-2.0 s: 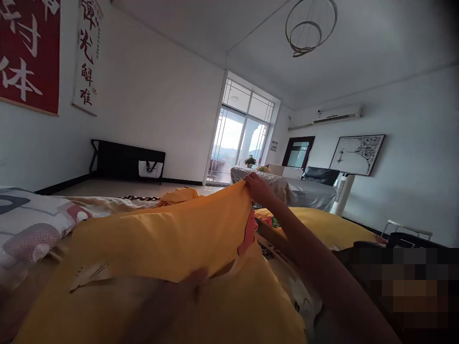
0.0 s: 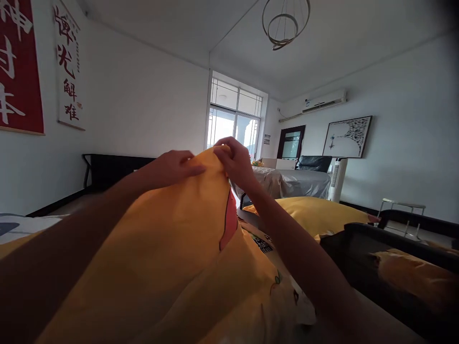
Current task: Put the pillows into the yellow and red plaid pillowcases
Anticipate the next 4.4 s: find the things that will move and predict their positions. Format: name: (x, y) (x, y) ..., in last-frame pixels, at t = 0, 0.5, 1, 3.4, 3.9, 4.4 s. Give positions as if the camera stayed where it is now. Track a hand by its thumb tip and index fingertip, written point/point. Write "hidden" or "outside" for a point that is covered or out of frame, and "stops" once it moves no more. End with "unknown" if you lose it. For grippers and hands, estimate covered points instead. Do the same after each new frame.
pillow in yellow cartoon-print pillowcase: (169, 263) (179, 266) (168, 262) (139, 281) (114, 291) (125, 286)
left hand: (209, 164)/(193, 169) (208, 155)/(197, 164) (215, 157)/(203, 164) unknown
right hand: (218, 150)/(217, 149) (241, 252)/(240, 245) (254, 274)/(249, 277) (243, 272)/(235, 262) (224, 273)/(222, 274) (231, 266)/(228, 259)

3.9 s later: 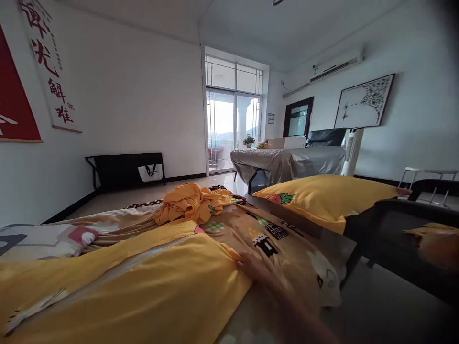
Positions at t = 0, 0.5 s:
right hand: (239, 264)/(237, 265) (246, 257)/(242, 250)

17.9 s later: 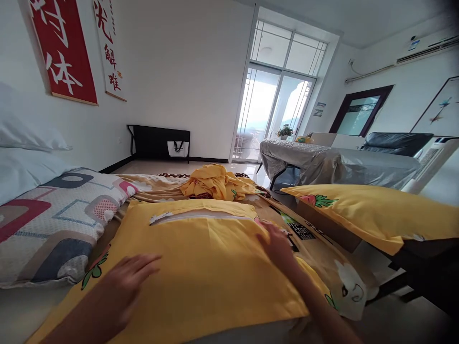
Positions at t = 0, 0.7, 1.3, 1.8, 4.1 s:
right hand: (260, 237)/(258, 225) (272, 262)/(270, 248) (306, 289)/(300, 274) (304, 285)/(304, 291) (274, 280)/(273, 279)

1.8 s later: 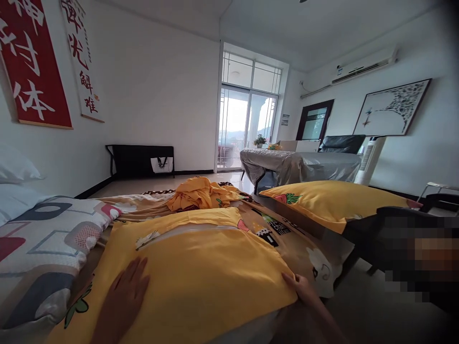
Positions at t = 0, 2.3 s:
right hand: (283, 273)/(285, 279) (257, 274)/(258, 274)

